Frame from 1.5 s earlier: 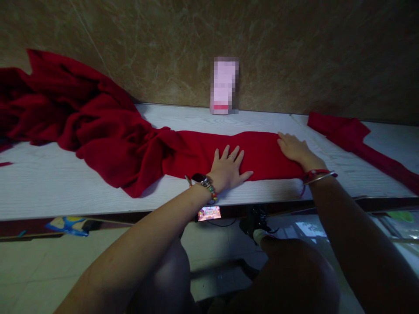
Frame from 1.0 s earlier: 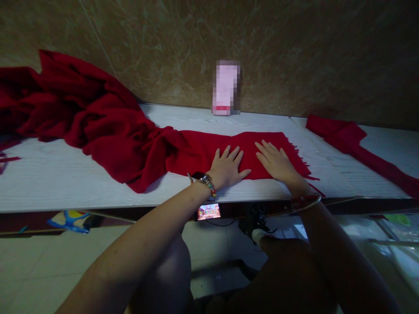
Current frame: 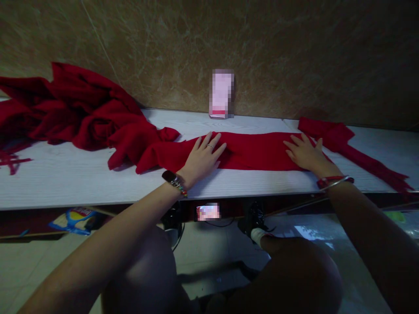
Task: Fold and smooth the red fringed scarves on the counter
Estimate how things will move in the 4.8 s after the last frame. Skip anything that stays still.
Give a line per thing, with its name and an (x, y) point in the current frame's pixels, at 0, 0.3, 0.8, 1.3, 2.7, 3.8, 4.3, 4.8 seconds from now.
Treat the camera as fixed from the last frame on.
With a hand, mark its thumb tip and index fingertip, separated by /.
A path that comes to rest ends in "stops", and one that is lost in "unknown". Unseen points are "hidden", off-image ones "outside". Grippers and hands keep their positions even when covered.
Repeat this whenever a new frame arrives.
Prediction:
red fringed scarf: (230, 151) (220, 150) (219, 149) (222, 147) (228, 149) (220, 148) stops
left hand: (218, 161)/(225, 145) (209, 174)/(208, 144) (175, 171)/(182, 143) (162, 130)/(156, 105) (168, 135)/(171, 121) unknown
right hand: (283, 149)/(280, 142) (237, 159)/(231, 147) (238, 164)/(232, 148) (240, 163)/(234, 151) (291, 162)/(286, 154) (236, 164)/(227, 157) (236, 165)/(226, 158) (238, 166)/(227, 153)

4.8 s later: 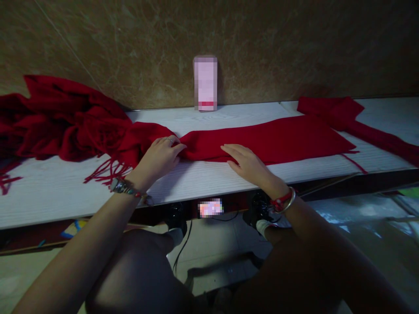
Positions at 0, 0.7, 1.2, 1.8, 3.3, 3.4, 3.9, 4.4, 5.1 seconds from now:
left hand: (178, 154)/(185, 146) (185, 149)/(195, 136) (191, 152)/(206, 138) (190, 149)/(205, 131) (208, 161)/(209, 163) (203, 159)/(206, 161) (185, 164)/(188, 168) (174, 168)/(177, 170) (180, 160)/(186, 155)
right hand: (230, 160)/(217, 148) (241, 154)/(230, 151) (239, 160)/(222, 158) (250, 154)/(234, 146) (238, 164)/(230, 166) (237, 164)/(230, 166) (238, 165)/(231, 168) (238, 164)/(232, 168) (260, 159)/(251, 155)

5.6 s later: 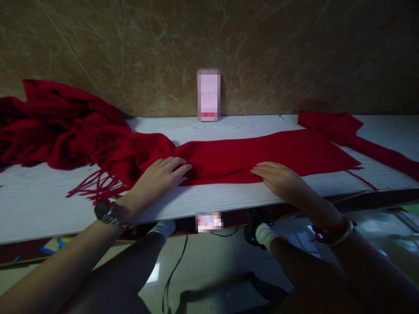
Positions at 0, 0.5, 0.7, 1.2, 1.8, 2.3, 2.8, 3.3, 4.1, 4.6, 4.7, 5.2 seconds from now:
red fringed scarf: (213, 160) (213, 160) (213, 161) (213, 160) (213, 161) (214, 162) (217, 154) (219, 153) (219, 151) (222, 157) stops
left hand: (184, 174)/(190, 167) (174, 160)/(188, 155) (174, 168)/(187, 169) (185, 175)/(196, 174) (191, 180)/(208, 180) (185, 183)/(206, 181) (218, 174)/(218, 171) (226, 178)/(225, 164) (226, 169)/(220, 155) (227, 167)/(219, 154) (226, 167)/(219, 154) (223, 168)/(217, 155)
right hand: (263, 175)/(248, 171) (265, 168)/(253, 165) (263, 172)/(252, 174) (257, 175)/(248, 176) (260, 176)/(251, 180) (260, 180)/(249, 182) (247, 172)/(240, 165) (245, 174)/(239, 161) (247, 173)/(240, 160) (249, 165)/(249, 153) (238, 169)/(239, 155) (262, 165)/(259, 156)

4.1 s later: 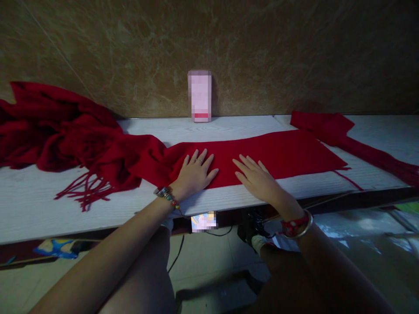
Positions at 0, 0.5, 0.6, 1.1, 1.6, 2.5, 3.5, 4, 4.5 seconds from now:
red fringed scarf: (209, 152) (213, 158) (214, 158) (214, 159) (213, 159) (213, 160) (225, 161) stops
right hand: (237, 174)/(231, 161) (239, 166)/(239, 154) (228, 169)/(229, 156) (252, 165)/(250, 156) (218, 168)/(215, 157) (296, 160)/(296, 153) (287, 148)/(282, 142) (250, 154)/(245, 146) unknown

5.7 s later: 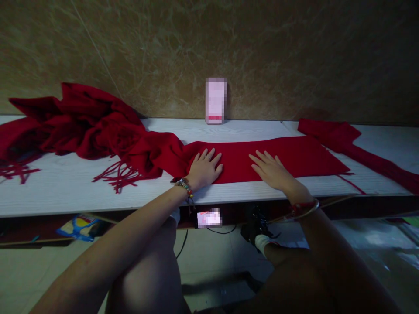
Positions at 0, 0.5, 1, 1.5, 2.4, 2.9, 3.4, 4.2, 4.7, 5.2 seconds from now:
red fringed scarf: (226, 160) (226, 160) (226, 159) (226, 160) (226, 160) (226, 160) (226, 160) (226, 160) (224, 149) (226, 150)
right hand: (251, 165)/(246, 156) (242, 173)/(237, 163) (242, 172)/(237, 161) (242, 168)/(239, 157) (237, 170)/(234, 159) (245, 165)/(243, 154) (250, 167)/(248, 157) (263, 168)/(261, 159) (248, 172)/(244, 161) (308, 164)/(303, 158)

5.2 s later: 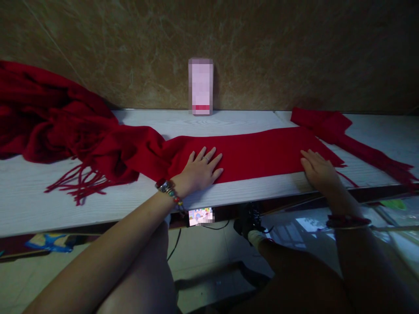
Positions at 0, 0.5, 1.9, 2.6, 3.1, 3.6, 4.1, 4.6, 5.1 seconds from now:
red fringed scarf: (215, 146) (220, 150) (206, 150) (200, 158) (202, 153) stops
left hand: (222, 169)/(221, 156) (223, 158)/(216, 147) (201, 171)/(204, 160) (175, 180)/(181, 163) (161, 176)/(178, 167) (164, 172)/(178, 168) (155, 164)/(167, 163) (137, 152)/(147, 151) (118, 148)/(125, 140)
right hand: (302, 158)/(297, 152) (267, 147)/(262, 139) (219, 167)/(217, 155) (213, 168)/(209, 158) (193, 188)/(185, 178) (194, 179)/(182, 175) (192, 174)/(181, 174) (195, 172)/(185, 169) (195, 171)/(186, 169)

